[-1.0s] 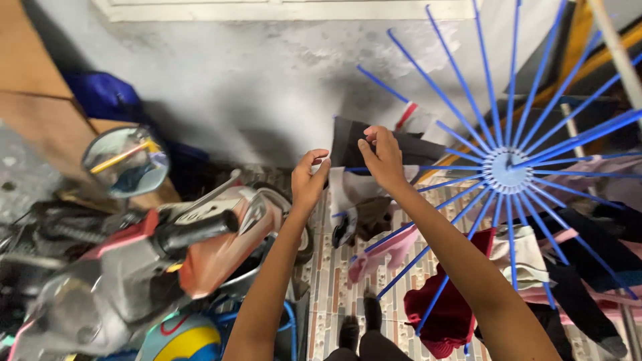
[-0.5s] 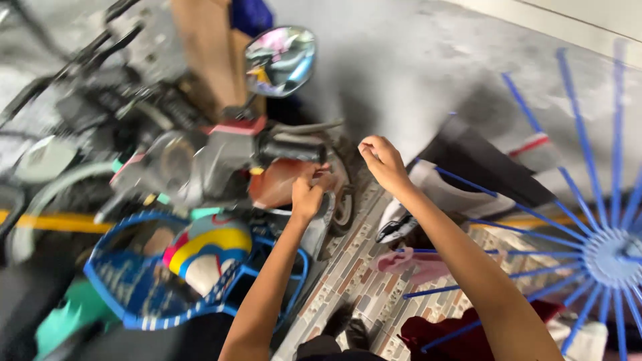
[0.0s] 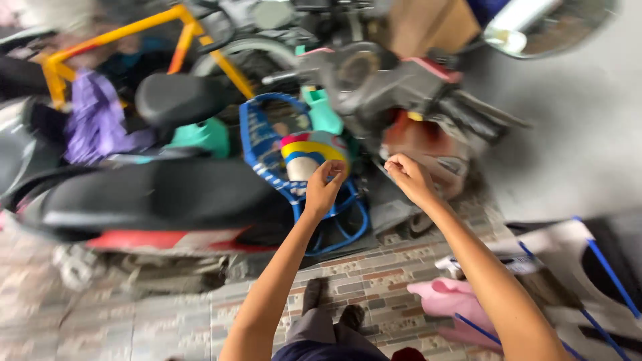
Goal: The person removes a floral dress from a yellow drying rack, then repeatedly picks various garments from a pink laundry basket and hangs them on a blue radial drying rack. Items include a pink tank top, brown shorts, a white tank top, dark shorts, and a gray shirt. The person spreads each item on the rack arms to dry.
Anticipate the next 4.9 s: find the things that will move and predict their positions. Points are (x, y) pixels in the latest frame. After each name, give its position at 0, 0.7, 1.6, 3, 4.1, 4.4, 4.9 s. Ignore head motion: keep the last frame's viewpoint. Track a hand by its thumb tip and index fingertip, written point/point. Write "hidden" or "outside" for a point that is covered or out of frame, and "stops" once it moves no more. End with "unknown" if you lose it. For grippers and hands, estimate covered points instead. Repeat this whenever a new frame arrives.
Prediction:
left hand: (344, 173)/(345, 167) (98, 250)/(96, 241) outside outside outside outside outside
right hand: (388, 167)/(387, 166) (163, 206)/(166, 207) outside outside outside outside outside

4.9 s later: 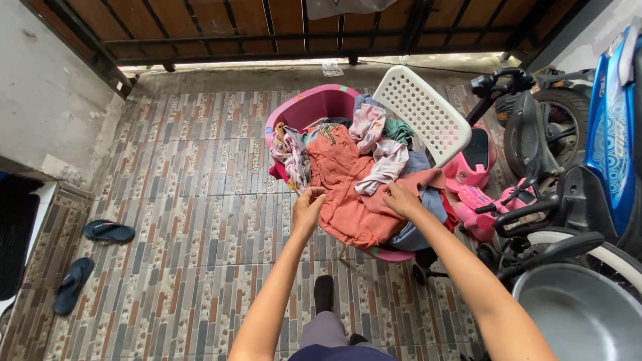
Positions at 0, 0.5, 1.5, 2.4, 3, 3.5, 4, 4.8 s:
small pale pink garment: (385, 165) (385, 165) (389, 165) (366, 161) (360, 145) (368, 147) (394, 23) (379, 139)
left hand: (324, 197)/(324, 190) (321, 167)/(321, 164) (344, 167)/(344, 162) (350, 136)/(348, 134) (360, 128)/(356, 117) (326, 140)/(327, 132) (295, 32)/(287, 38) (381, 142)/(382, 137)
right hand: (384, 196)/(383, 190) (376, 187)/(379, 180) (387, 184)/(387, 178) (406, 125)/(401, 123) (370, 126)/(364, 121) (402, 135)/(402, 113) outside (406, 120)/(401, 109)

